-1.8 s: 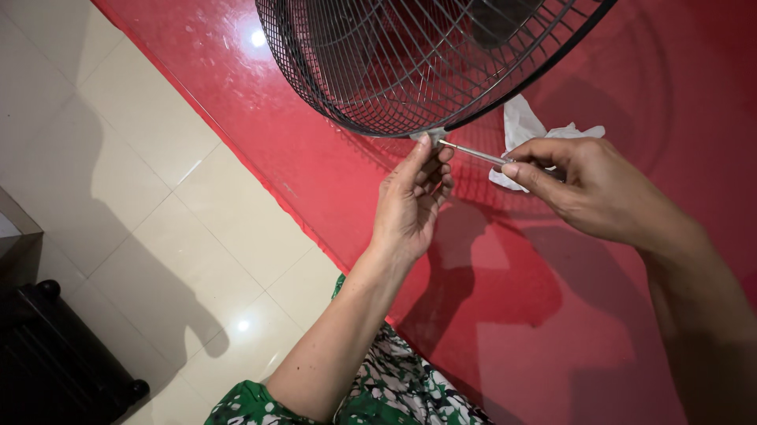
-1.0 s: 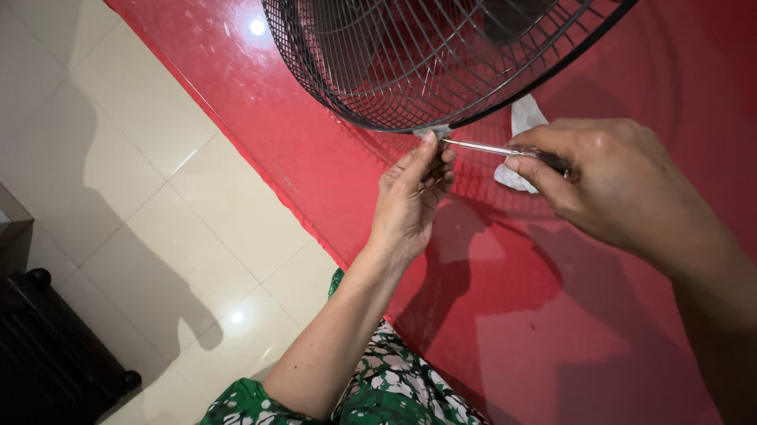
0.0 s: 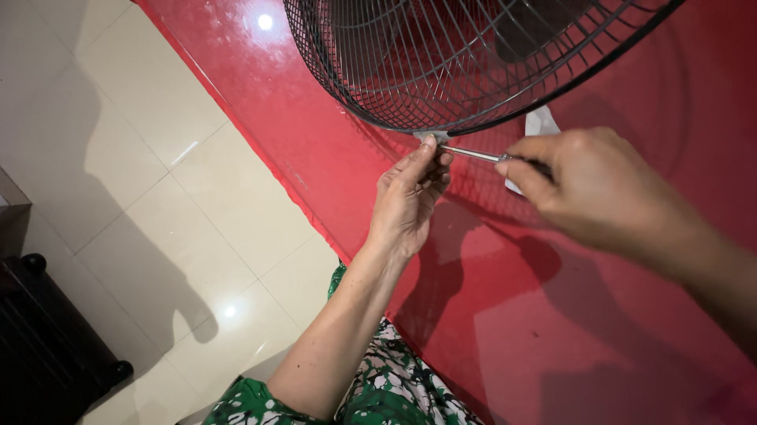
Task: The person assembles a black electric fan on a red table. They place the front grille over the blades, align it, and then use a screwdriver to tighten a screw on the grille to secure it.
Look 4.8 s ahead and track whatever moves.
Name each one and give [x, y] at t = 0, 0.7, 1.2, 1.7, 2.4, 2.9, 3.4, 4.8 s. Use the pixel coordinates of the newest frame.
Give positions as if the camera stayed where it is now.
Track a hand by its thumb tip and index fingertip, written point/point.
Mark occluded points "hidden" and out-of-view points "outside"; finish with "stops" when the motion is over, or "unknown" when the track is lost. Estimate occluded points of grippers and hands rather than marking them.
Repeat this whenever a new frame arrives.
small clear-handled screwdriver: [502, 158] [501, 158] [494, 160] [496, 168] [492, 194] [514, 206] stops
black electric fan: [461, 26] [456, 21] [456, 23] [459, 18] [472, 5] outside outside outside
round black front fan grille: [459, 42] [452, 35] [449, 35] [451, 28] [452, 1] outside outside outside
left hand: [425, 142]/[442, 144] [426, 138]/[444, 139] [426, 138]/[442, 140] [427, 139]/[443, 139] [435, 149]/[448, 151] [344, 75]/[343, 97] [373, 68]/[381, 92] [357, 30]/[343, 42]
right hand: [511, 168]/[512, 163] [500, 160]/[514, 163] [493, 164]/[513, 173] [503, 175]/[503, 173] [495, 197]/[513, 189] outside outside outside

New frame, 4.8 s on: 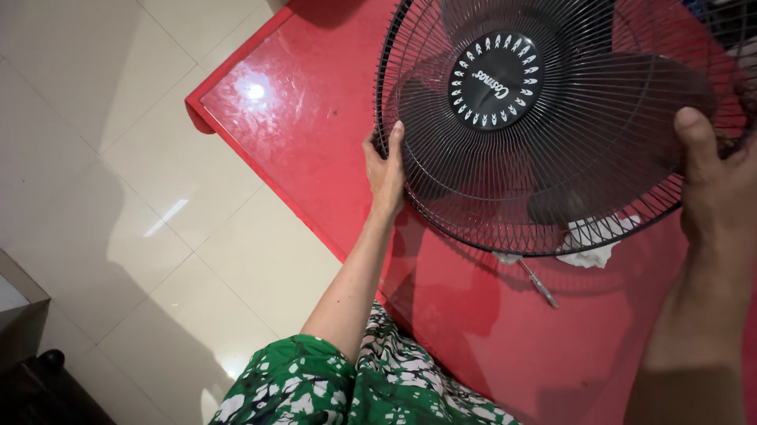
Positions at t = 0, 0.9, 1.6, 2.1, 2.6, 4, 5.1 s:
black electric fan: [538, 94] [536, 96] [539, 103] [537, 94] [543, 79] [547, 100] [557, 92]
round black front fan grille: [496, 83] [498, 75] [500, 85] [498, 79] [506, 88] [527, 117] [527, 110]
left hand: [397, 127]/[374, 131] [403, 121]/[380, 126] [382, 105]/[370, 125] [389, 103]/[382, 118] [370, 106]/[373, 105] [377, 111]/[387, 104] [416, 106]/[379, 81]
right hand: [678, 110]/[736, 79] [652, 111]/[660, 107] [657, 110]/[666, 92] [669, 85]/[665, 91] [680, 82]/[674, 81] [688, 77]/[682, 82] [720, 42]/[705, 53]

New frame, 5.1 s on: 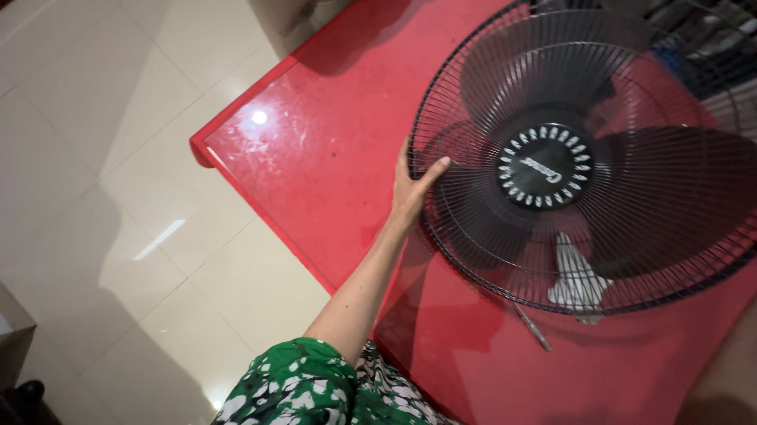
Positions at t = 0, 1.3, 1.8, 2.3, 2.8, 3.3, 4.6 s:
black electric fan: [574, 153] [564, 150] [565, 149] [570, 146] [565, 145] [565, 147] [581, 129]
round black front fan grille: [545, 168] [526, 155] [526, 155] [528, 148] [521, 150] [524, 148] [605, 126]
left hand: [446, 162]/[407, 135] [429, 147]/[407, 130] [430, 150]/[405, 135] [432, 147]/[409, 134] [430, 147]/[413, 135] [434, 147]/[413, 135] [411, 74]/[416, 56]
right hand: [717, 119]/[703, 125] outside [694, 142]/outside [698, 127]/outside [688, 126]/outside [685, 122]/outside [729, 139]/[728, 111]

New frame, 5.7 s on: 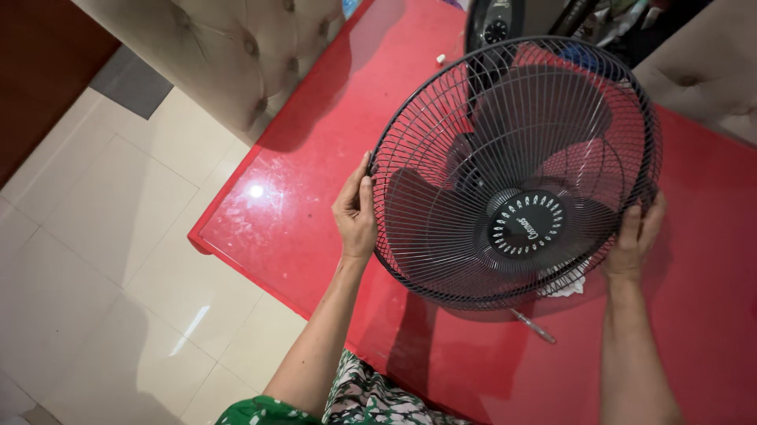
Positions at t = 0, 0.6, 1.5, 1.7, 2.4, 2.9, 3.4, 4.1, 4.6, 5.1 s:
black electric fan: [503, 171] [498, 168] [489, 156] [483, 159] [475, 160] [469, 159] [469, 158] [469, 159] [474, 153] [488, 157]
round black front fan grille: [523, 216] [520, 216] [508, 209] [493, 213] [470, 215] [465, 217] [466, 216] [465, 213] [464, 210] [474, 209]
left hand: [367, 179]/[365, 156] [371, 146]/[370, 143] [356, 136]/[360, 121] [360, 100]/[356, 128] [502, 24]/[481, 22] [498, 28]/[478, 21] [529, 19]/[478, 29] [524, 109]/[509, 19] [514, 97]/[499, 13] [492, 91]/[467, 19]
right hand: [634, 210]/[652, 187] [674, 165]/[651, 152] [634, 109]/[638, 85] [619, 111]/[625, 87] [626, 60]/[599, 73] [559, 43]/[559, 51] [536, 72]/[571, 50] [541, 67]/[576, 56] [565, 98]/[599, 80] [588, 82]/[593, 59]

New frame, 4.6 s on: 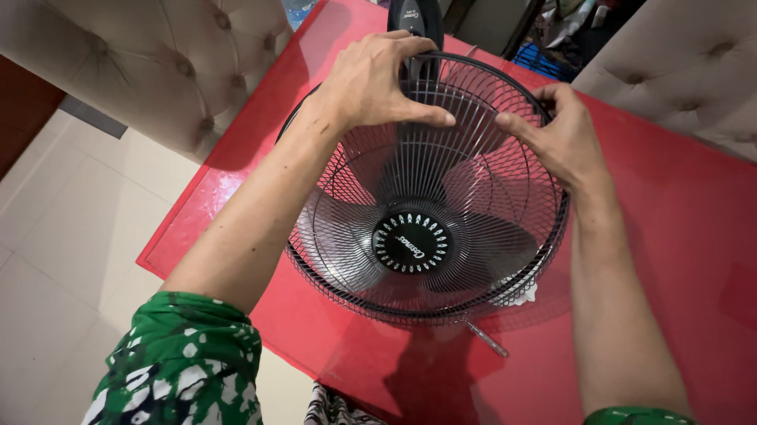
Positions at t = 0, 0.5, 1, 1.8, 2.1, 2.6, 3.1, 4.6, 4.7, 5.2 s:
black electric fan: [418, 177] [429, 182] [429, 184] [423, 183] [422, 177] [431, 173] [433, 182] [436, 180] [438, 183] [436, 175]
round black front fan grille: [412, 234] [420, 233] [427, 239] [413, 242] [412, 236] [415, 228] [417, 230] [428, 222] stops
left hand: [445, 125]/[425, 42] [423, 120]/[396, 48] [401, 129]/[371, 64] [346, 141]/[291, 98] [334, 135]/[282, 124] [325, 131]/[290, 117] [342, 139]/[301, 115] [357, 129]/[324, 106] [360, 148]/[330, 100] [338, 133]/[320, 133]
right hand: [498, 120]/[532, 100] [515, 106]/[522, 81] [538, 106]/[528, 100] [508, 98]/[533, 68] [514, 226]/[600, 187] [513, 259]/[582, 236] [520, 252]/[580, 228] [529, 241]/[584, 232] [536, 238]/[591, 230] [511, 260]/[589, 219]

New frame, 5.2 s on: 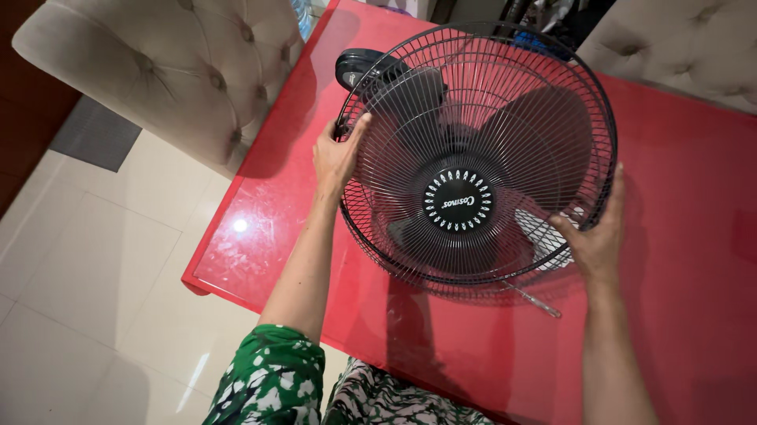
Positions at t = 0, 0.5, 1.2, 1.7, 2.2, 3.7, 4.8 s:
black electric fan: [461, 148] [469, 147] [470, 148] [473, 146] [479, 148] [467, 138] [473, 137]
round black front fan grille: [460, 194] [470, 194] [472, 191] [476, 189] [484, 189] [469, 182] [466, 180]
left hand: [366, 121]/[348, 127] [382, 148]/[351, 102] [388, 134]/[357, 93] [367, 112]/[349, 102] [389, 109]/[360, 113] [364, 112]/[360, 105] [350, 99]/[365, 106]
right hand: [545, 218]/[620, 168] [569, 206]/[617, 191] [573, 204]/[616, 193] [587, 200]/[620, 200] [598, 206]/[605, 210] [606, 223]/[601, 203] [595, 232]/[591, 222]

